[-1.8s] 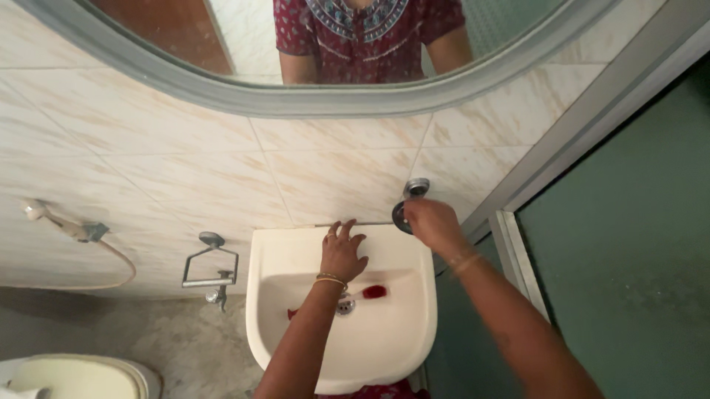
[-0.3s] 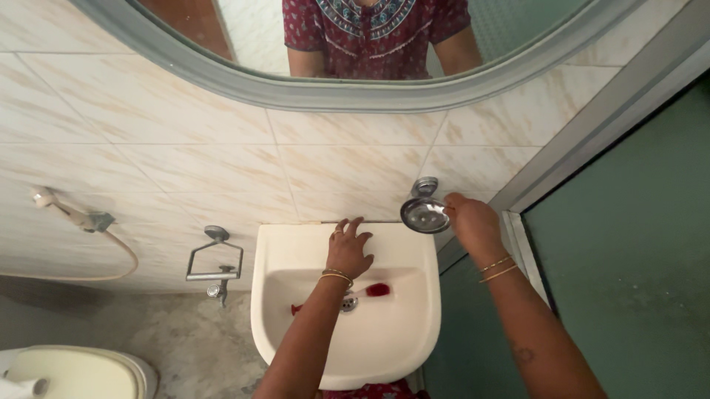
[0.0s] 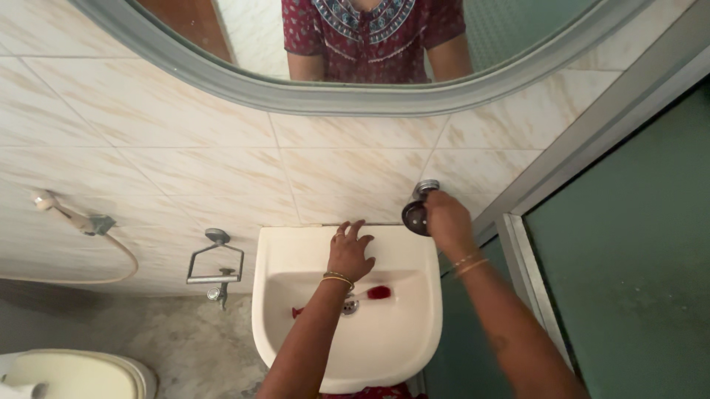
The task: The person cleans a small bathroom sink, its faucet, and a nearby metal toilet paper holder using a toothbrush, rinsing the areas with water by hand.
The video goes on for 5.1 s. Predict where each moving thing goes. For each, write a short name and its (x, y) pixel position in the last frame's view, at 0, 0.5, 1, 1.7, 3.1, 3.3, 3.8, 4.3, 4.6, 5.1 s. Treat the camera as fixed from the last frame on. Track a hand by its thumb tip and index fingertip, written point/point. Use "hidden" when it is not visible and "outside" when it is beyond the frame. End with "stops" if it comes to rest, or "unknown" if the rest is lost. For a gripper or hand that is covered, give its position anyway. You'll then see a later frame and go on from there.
left hand: (372, 260)/(371, 239) (372, 261)/(371, 239) (372, 262)/(372, 240) (371, 262)/(371, 240) (357, 245)/(358, 238) (352, 234)/(347, 238) (315, 290)/(319, 300) (349, 287)/(356, 287) (350, 274)/(357, 273) (345, 274)/(355, 273)
right hand: (430, 205)/(432, 205) (431, 204)/(436, 205) (429, 208)/(435, 204) (417, 211)/(419, 205) (394, 255)/(392, 247) (365, 276)/(359, 280) (317, 286)/(317, 291) (363, 269)/(367, 280) (414, 178)/(411, 186) (405, 248)/(418, 208)

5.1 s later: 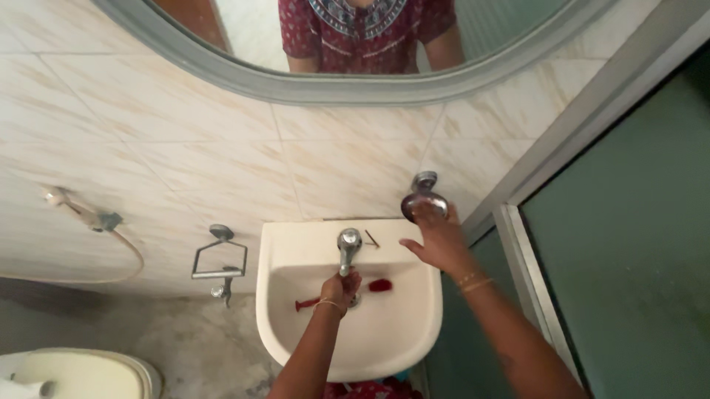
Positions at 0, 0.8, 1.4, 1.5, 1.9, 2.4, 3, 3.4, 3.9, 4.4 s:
left hand: (344, 269)/(354, 268) (332, 270)/(346, 270) (317, 281)/(327, 282) (314, 283)/(324, 286) (329, 273)/(349, 275) (335, 257)/(349, 264) (359, 239)/(352, 227) (354, 233)/(350, 233) (352, 238)/(351, 229) (366, 235)/(350, 236)
right hand: (401, 240)/(414, 201) (412, 225)/(405, 216) (334, 271)/(333, 279) (327, 273)/(327, 278) (375, 238)/(373, 247) (393, 233)/(408, 204) (409, 230)/(409, 223) (436, 225)/(434, 217) (418, 250)/(414, 230) (317, 313)/(317, 301)

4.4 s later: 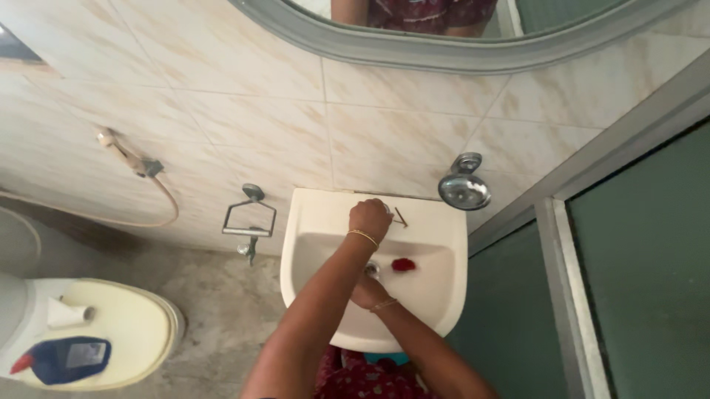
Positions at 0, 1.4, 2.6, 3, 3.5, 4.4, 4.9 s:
red and white scrub brush: (377, 267) (469, 275) (444, 232) (346, 230) (339, 231) (331, 226) (310, 217)
thin dark hairpins: (399, 218) (414, 234) hidden hidden hidden hidden hidden
left hand: (393, 214)/(377, 213) (408, 237)/(408, 233) (344, 271)/(347, 266) (324, 254)/(325, 248) (308, 258)/(311, 254) (306, 258)/(309, 253) (239, 257)/(243, 258)
right hand: (336, 283)/(336, 272) (477, 308)/(482, 290) (452, 245)/(454, 231) (370, 264)/(370, 240) (358, 254)/(359, 228) (349, 246)/(353, 218) (341, 239)/(343, 218)

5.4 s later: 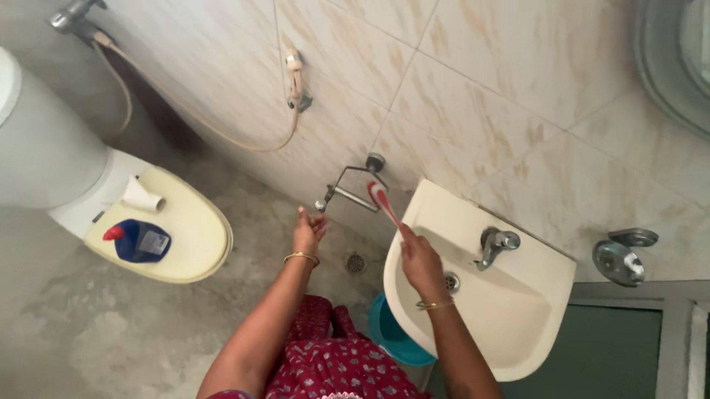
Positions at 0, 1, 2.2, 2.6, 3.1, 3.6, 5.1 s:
red and white scrub brush: (396, 221) (389, 200) (387, 219) (363, 202) (349, 190) (394, 178) (385, 213)
left hand: (300, 209)/(315, 215) (349, 197)/(342, 186) stops
right hand: (403, 242)/(403, 224) (393, 226)/(391, 202) (380, 224)/(388, 215) (356, 202)/(375, 196) (347, 214)/(355, 192) (408, 195)/(396, 175) (375, 230)/(393, 213)

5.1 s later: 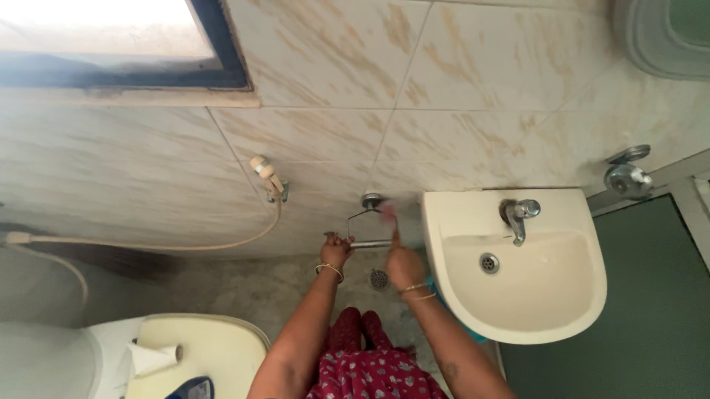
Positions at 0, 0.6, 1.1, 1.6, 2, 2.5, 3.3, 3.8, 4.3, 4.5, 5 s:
red and white scrub brush: (395, 236) (403, 264) (368, 268) (365, 259) (366, 252) (366, 242) (409, 258) (407, 245) (407, 241) (410, 249) (404, 238)
right hand: (397, 257)/(402, 232) (403, 286)/(405, 261) (382, 293)/(382, 268) (373, 281)/(371, 255) (375, 273)/(369, 247) (373, 262)/(371, 235) (414, 271)/(414, 246) (413, 264)/(412, 240) (413, 259)/(414, 235) (414, 262)/(413, 240) (412, 255)/(412, 233)

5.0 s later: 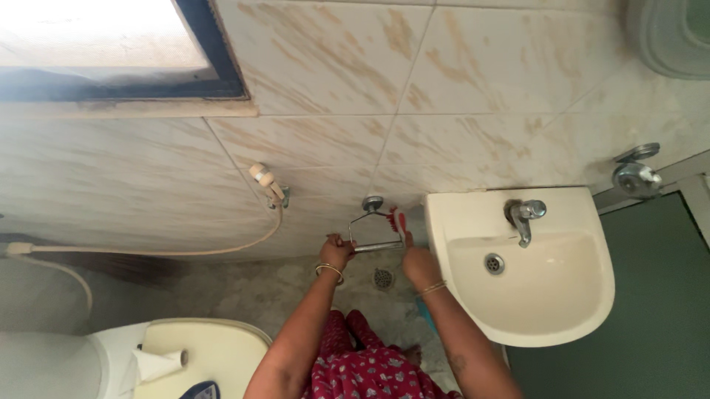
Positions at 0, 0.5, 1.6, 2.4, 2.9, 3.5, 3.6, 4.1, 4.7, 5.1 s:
red and white scrub brush: (406, 239) (412, 254) (387, 234) (372, 274) (409, 266) (395, 268) (402, 268) (375, 268) (394, 260) (396, 263)
right hand: (415, 257)/(414, 235) (416, 261)/(415, 244) (389, 250)/(392, 228) (386, 291)/(385, 268) (412, 281)/(415, 261) (396, 287)/(394, 268) (399, 288)/(398, 266) (387, 288)/(386, 261) (397, 285)/(394, 258) (395, 284)/(394, 260)

